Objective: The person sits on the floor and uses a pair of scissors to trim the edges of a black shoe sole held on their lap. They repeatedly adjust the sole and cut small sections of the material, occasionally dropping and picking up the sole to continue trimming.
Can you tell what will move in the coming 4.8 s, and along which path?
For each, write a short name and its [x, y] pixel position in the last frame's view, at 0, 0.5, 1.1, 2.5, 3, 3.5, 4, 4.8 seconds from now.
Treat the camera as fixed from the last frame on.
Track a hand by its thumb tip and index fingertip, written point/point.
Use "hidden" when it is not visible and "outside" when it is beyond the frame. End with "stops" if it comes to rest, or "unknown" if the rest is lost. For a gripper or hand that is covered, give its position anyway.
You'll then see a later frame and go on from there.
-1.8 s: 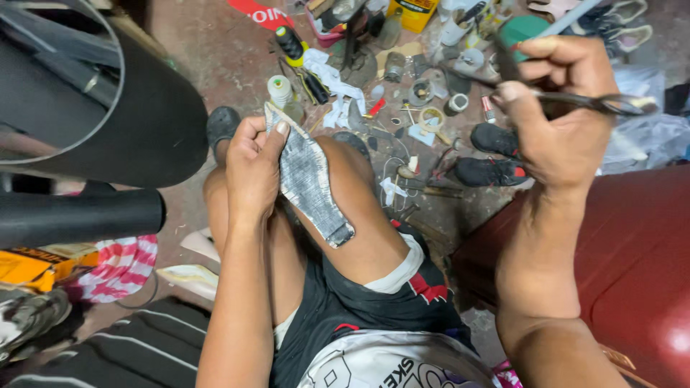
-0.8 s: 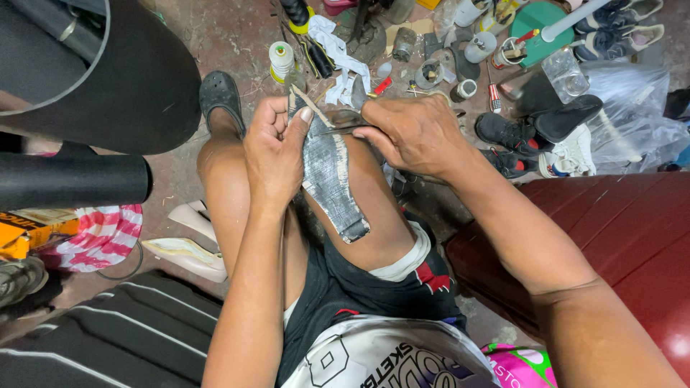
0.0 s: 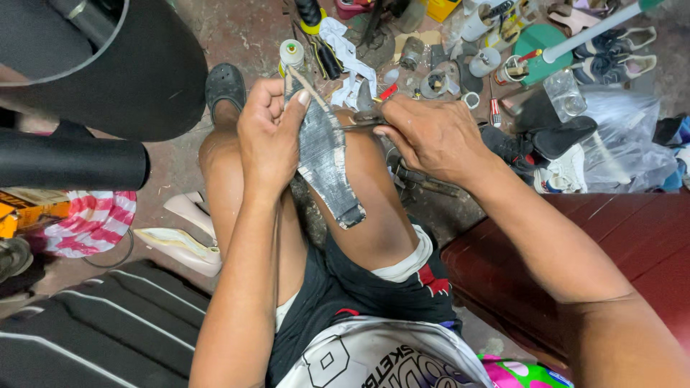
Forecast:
black shoe sole: [322, 152] [327, 150] [331, 151] [311, 98] [304, 85] [300, 80] [300, 79] [305, 82]
metal scissors: [367, 119] [365, 155] [364, 140] [362, 128] [366, 147] [365, 148] [362, 144] [359, 166]
left hand: [303, 98]/[299, 93] [306, 91]/[301, 90] [308, 93]/[310, 97] [327, 100]/[308, 74] [323, 101]/[301, 75] [321, 88]/[298, 63] [329, 108]/[295, 67] [332, 109]/[299, 70]
right hand: [375, 131]/[395, 123] [376, 161]/[393, 152] [361, 157]/[388, 145] [360, 139]/[388, 127] [366, 162]/[389, 145] [368, 162]/[387, 145] [362, 158]/[382, 144] [371, 167]/[384, 160]

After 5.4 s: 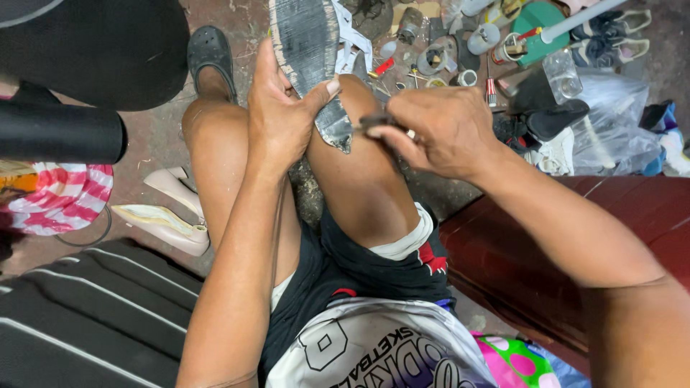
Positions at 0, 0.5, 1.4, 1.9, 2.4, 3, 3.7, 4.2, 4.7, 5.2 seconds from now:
black shoe sole: [307, 52] [311, 47] [303, 48] [318, 52] [323, 60] [324, 53] stops
metal scissors: [379, 122] [368, 129] [367, 137] [348, 119] [350, 140] [355, 136] [369, 133] [364, 144] [361, 143] [371, 142]
left hand: [338, 84]/[307, 40] [335, 84]/[307, 40] [332, 81]/[304, 43] [345, 85]/[319, 45] [350, 86]/[321, 37] [349, 86]/[321, 36] [345, 85]/[315, 35] [347, 81]/[318, 36] [348, 81]/[316, 31] [348, 80]/[314, 28]
right hand: [372, 135]/[400, 125] [368, 140]/[391, 128] [374, 147]/[387, 133] [355, 127]/[375, 112] [372, 142]/[367, 120] [380, 136]/[377, 122] [380, 138]/[392, 128] [391, 142]/[387, 131] [388, 142]/[384, 131] [390, 146]/[380, 132]

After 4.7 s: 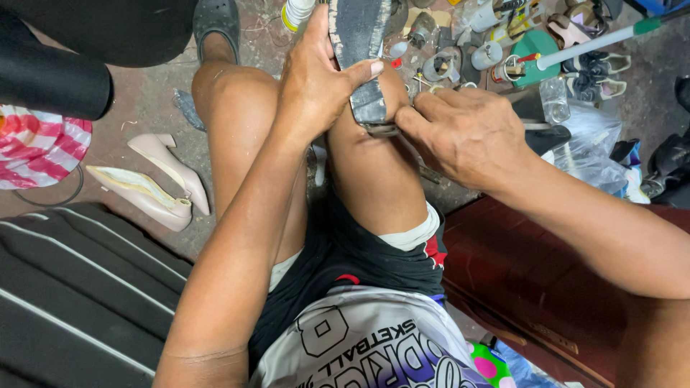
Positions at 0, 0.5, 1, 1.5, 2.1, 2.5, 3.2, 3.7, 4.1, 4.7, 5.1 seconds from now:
black shoe sole: [359, 32] [357, 34] [355, 27] [354, 31] [356, 33] [351, 30] [360, 29] [351, 22] outside [305, 103] [380, 168]
metal scissors: [386, 129] [394, 131] [415, 107] [398, 108] [392, 123] [391, 123] [383, 120] [394, 121] [452, 90] [461, 79] [444, 81]
left hand: [378, 67]/[356, 11] [378, 66]/[354, 7] [374, 65]/[354, 16] [371, 64]/[352, 18] [372, 60]/[354, 9] [369, 63]/[349, 16] [378, 62]/[354, 20] [371, 61]/[348, 21] [365, 33]/outside [222, 76]/[243, 49] [311, 184]/[304, 151]
right hand: [414, 133]/[412, 120] [413, 138]/[406, 122] [409, 122]/[423, 110] [399, 122]/[408, 108] [405, 129]/[399, 111] [398, 131]/[407, 115] [404, 133]/[395, 108] [409, 132]/[401, 113] [423, 110]/[419, 90] [422, 102]/[429, 63] [404, 106]/[411, 77]

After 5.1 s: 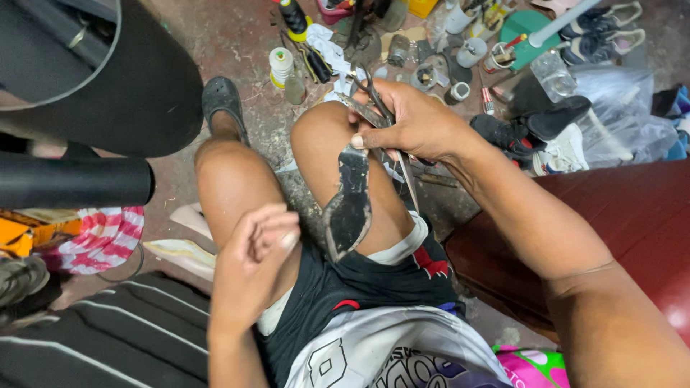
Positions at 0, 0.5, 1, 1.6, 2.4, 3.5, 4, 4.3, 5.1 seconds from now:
black shoe sole: [349, 205] [343, 217] [344, 218] [345, 217] [338, 202] [336, 193] [334, 194] [335, 189] [332, 189]
metal scissors: [384, 116] [387, 111] [357, 137] [356, 147] [357, 136] [352, 123] [353, 127] [346, 125] [343, 138]
left hand: [287, 236]/[281, 207] [343, 177]/[334, 163] [341, 180]/[335, 159] [342, 177]/[335, 156] [311, 139]/[314, 136] [308, 135]/[310, 128] [310, 135]/[309, 126] [308, 134]/[309, 128] [302, 136]/[305, 135]
right hand: [355, 148]/[355, 121] [359, 152]/[363, 121] [351, 150]/[367, 134] [351, 157]/[369, 142] [362, 146]/[375, 130] [350, 136]/[361, 117] [353, 142]/[362, 127] [351, 142]/[363, 129] [343, 147]/[354, 133]

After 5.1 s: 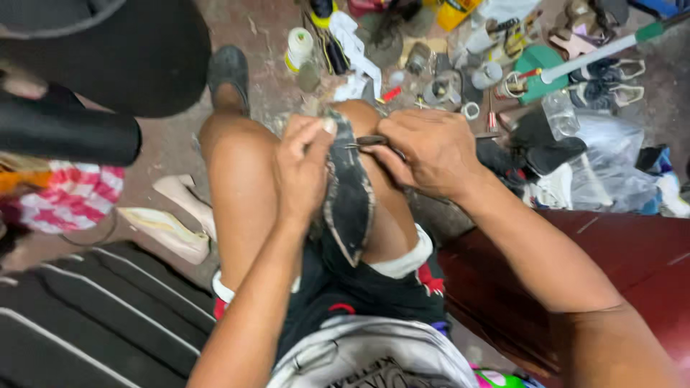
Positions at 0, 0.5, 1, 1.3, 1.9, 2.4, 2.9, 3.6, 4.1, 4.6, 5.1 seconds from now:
black shoe sole: [347, 189] [354, 188] [353, 192] [353, 183] [352, 176] [352, 171] [351, 168] [347, 142] [342, 140] [341, 135] [338, 130]
metal scissors: [373, 141] [385, 148] [383, 163] [388, 137] [382, 156] [386, 154] [394, 160] [395, 137] [388, 127] [389, 134] [393, 150]
left hand: [327, 131]/[329, 131] [338, 126]/[345, 128] [338, 121]/[339, 123] [335, 117]/[338, 123] [335, 106]/[338, 108] [334, 101]/[336, 101] [340, 126]/[337, 121] [336, 100]/[330, 110] [329, 97]/[327, 105] [319, 88]/[316, 100] [310, 90]/[309, 104]
right hand: [371, 150]/[385, 139] [379, 159]/[391, 147] [386, 174]/[392, 158] [378, 154]/[390, 139] [387, 164]/[390, 148] [383, 164]/[398, 153] [383, 171]/[393, 161] [381, 153]/[400, 142] [380, 144]/[397, 135] [380, 147]/[396, 136] [377, 162]/[394, 150]

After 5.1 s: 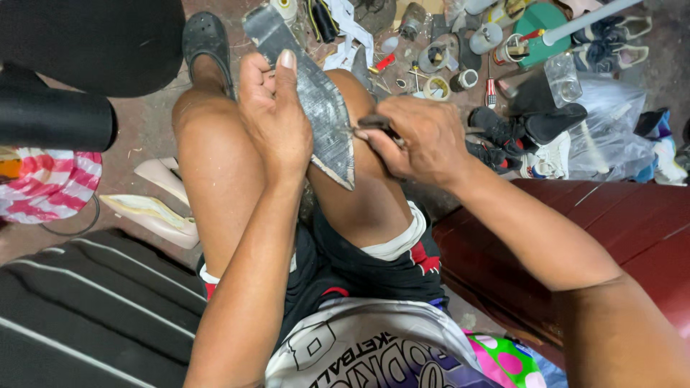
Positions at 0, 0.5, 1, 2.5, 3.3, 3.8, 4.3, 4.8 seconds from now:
black shoe sole: [317, 102] [312, 98] [322, 112] [298, 100] [284, 97] [286, 98] [279, 102] [277, 109]
metal scissors: [376, 123] [373, 137] [380, 85] [372, 99] [370, 148] [367, 153] [400, 117] [410, 111]
left hand: [283, 58]/[284, 74] [276, 54]/[279, 71] [294, 62]/[292, 77] [256, 52]/[272, 36] [229, 52]/[250, 35] [226, 53]/[254, 33] [205, 65]/[235, 37] [207, 94]/[215, 53]
right hand: [360, 137]/[378, 123] [361, 145]/[377, 135] [364, 107]/[378, 89] [359, 118]/[365, 102] [369, 158]/[377, 143] [368, 160]/[374, 145] [378, 132]/[385, 132] [376, 139]/[377, 108]

